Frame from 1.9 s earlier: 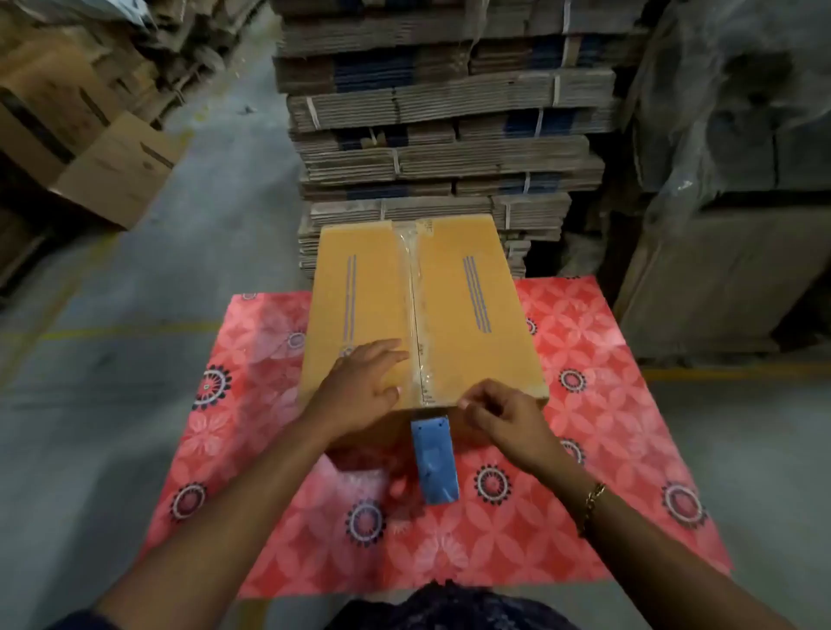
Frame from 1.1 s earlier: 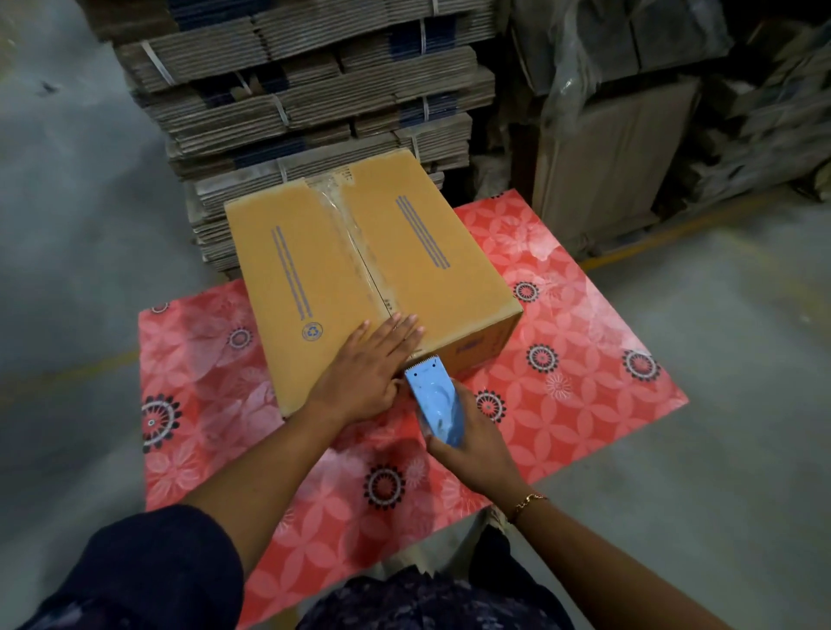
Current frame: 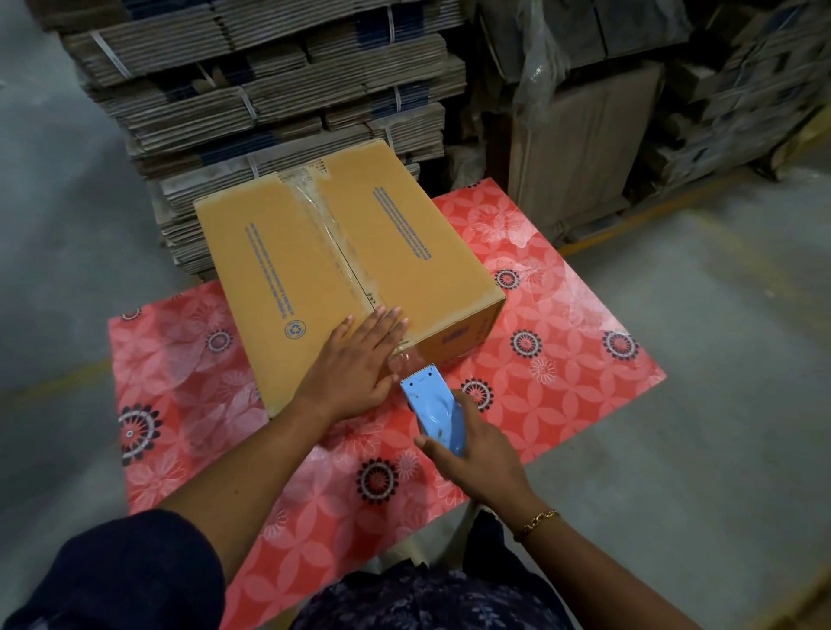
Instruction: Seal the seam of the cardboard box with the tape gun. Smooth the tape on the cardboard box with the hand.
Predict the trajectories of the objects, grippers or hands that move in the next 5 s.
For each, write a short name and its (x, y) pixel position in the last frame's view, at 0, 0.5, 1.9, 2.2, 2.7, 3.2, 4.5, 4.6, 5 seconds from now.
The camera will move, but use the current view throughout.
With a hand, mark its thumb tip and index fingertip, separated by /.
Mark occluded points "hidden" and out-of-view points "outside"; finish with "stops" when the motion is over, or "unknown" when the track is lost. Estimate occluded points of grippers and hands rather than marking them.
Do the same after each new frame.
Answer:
blue tape gun with tape roll: (436, 410) (447, 437) (442, 443) stops
left hand: (394, 373)/(401, 317) (393, 361)/(400, 318) (400, 366)/(402, 321) (389, 370)/(407, 350) (381, 372)/(400, 354) (413, 334)/(415, 311) (409, 316)/(419, 290) (409, 315)/(419, 289) (417, 322)/(416, 288)
right hand: (419, 437)/(454, 389) (418, 419)/(445, 425) (421, 363)/(421, 367) (416, 358)/(419, 364) (415, 355)/(418, 366) (454, 324)/(458, 326) (470, 319)/(459, 327) (472, 320)/(460, 326) (461, 307)/(474, 295)

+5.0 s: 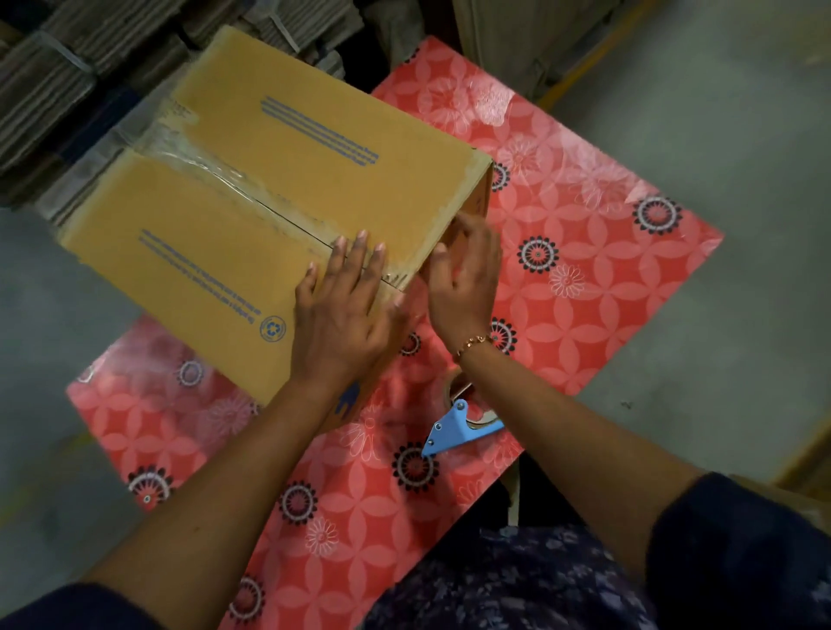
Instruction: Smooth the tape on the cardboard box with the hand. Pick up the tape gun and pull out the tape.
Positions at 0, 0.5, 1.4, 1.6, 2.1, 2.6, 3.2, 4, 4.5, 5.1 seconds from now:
brown cardboard box: (280, 218) (280, 218) (293, 236) (273, 259) (186, 345) (182, 354) stops
blue tape gun with tape roll: (464, 418) (464, 418) (464, 418) (464, 418) (464, 418) (469, 408) (443, 379) (212, 210) (197, 250) (191, 290)
left hand: (393, 295)/(377, 247) (397, 308)/(378, 248) (252, 385)/(231, 390) (237, 415)/(221, 407) (168, 512)/(144, 502) (297, 496)/(295, 476) (335, 436)/(374, 432) (170, 238)/(334, 166) (160, 278)/(310, 200) (170, 310)/(256, 276)
right hand: (443, 251)/(455, 226) (406, 277)/(410, 269) (432, 203)/(447, 186) (409, 228)/(420, 217) (319, 320)/(347, 286) (473, 408)/(524, 412) (450, 359)/(437, 322) (472, 348)/(481, 377) (397, 343)/(431, 380) (360, 400)/(389, 438)

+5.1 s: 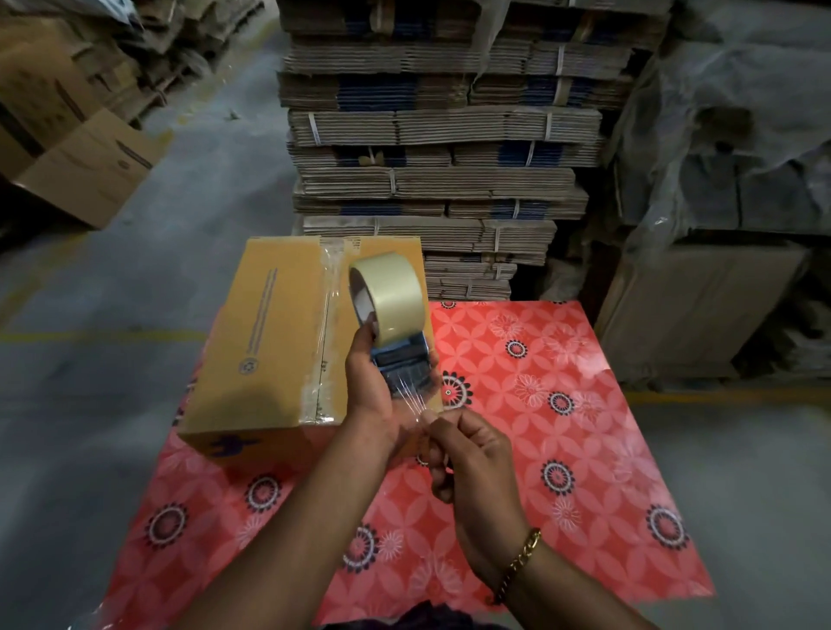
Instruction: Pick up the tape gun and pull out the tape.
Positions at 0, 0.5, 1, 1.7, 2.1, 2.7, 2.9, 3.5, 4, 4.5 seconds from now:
blue tape gun with tape roll: (392, 321) (409, 362) (412, 375) stops
left hand: (381, 321)/(425, 337) (396, 368)/(400, 363) (390, 371)/(385, 361) (394, 434)/(398, 424) (395, 431)/(397, 431) (393, 443)/(388, 407) (394, 445)/(396, 427) (403, 438)/(398, 438) (406, 436)/(398, 436) (410, 431)/(392, 432)
right hand: (426, 420)/(431, 442) (418, 438)/(419, 454) (405, 441)/(408, 456) (406, 441)/(402, 453) (428, 463)/(439, 442) (424, 441)/(426, 440) (428, 444)/(428, 438) (428, 436)/(430, 433) (430, 436)/(430, 435) (427, 438)/(440, 424)

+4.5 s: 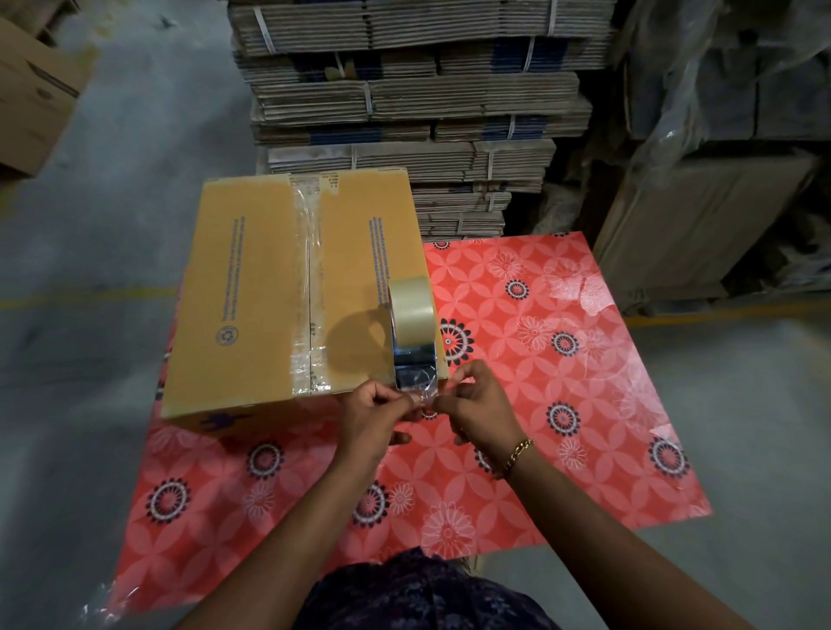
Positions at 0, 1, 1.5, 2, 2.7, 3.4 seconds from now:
blue tape gun with tape roll: (413, 333) (413, 333) (413, 333) (410, 333) (562, 321) (559, 323)
left hand: (416, 396)/(397, 398) (408, 402)/(395, 397) (402, 404)/(392, 411) (384, 325)/(414, 326) (556, 310)/(573, 318) (560, 311)/(531, 310)
right hand: (435, 401)/(448, 385) (437, 400)/(424, 410) (458, 397)/(451, 406) (437, 320)/(414, 321) (576, 327)/(565, 319) (578, 323)/(570, 316)

